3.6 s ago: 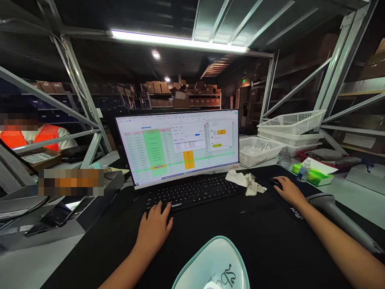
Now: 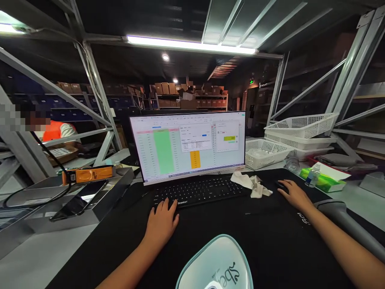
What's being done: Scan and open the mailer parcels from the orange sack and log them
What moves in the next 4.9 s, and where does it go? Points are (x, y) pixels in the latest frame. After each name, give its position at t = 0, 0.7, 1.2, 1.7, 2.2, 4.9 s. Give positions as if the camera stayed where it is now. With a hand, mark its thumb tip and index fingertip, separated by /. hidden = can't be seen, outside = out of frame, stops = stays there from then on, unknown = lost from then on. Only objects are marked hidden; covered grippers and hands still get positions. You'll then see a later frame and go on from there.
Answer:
left hand: (174, 213)/(175, 201) (174, 213)/(175, 200) (174, 215)/(176, 201) (176, 216)/(176, 201) (177, 217)/(176, 202) (168, 220)/(168, 205)

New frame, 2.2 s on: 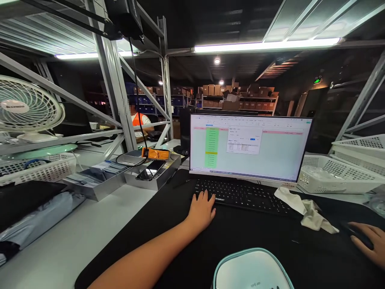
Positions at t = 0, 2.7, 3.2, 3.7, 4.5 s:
left hand: (213, 209)/(214, 195) (205, 208)/(206, 195) stops
right hand: (351, 235)/(348, 224) (357, 231)/(358, 222) (356, 234)/(355, 224) stops

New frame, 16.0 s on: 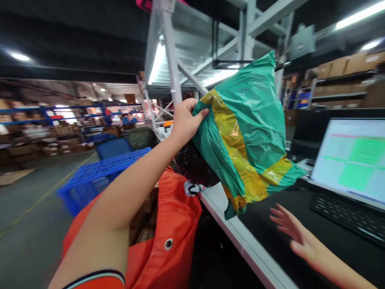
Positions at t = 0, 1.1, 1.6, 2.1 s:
green mailer with yellow tape: (245, 135) hidden hidden outside
black plastic parcel: (196, 165) (335, 186) (286, 186) (238, 175)
left hand: (211, 109)/(200, 115) (321, 206)/(315, 170) (272, 198)/(268, 172) (242, 192)/(242, 188)

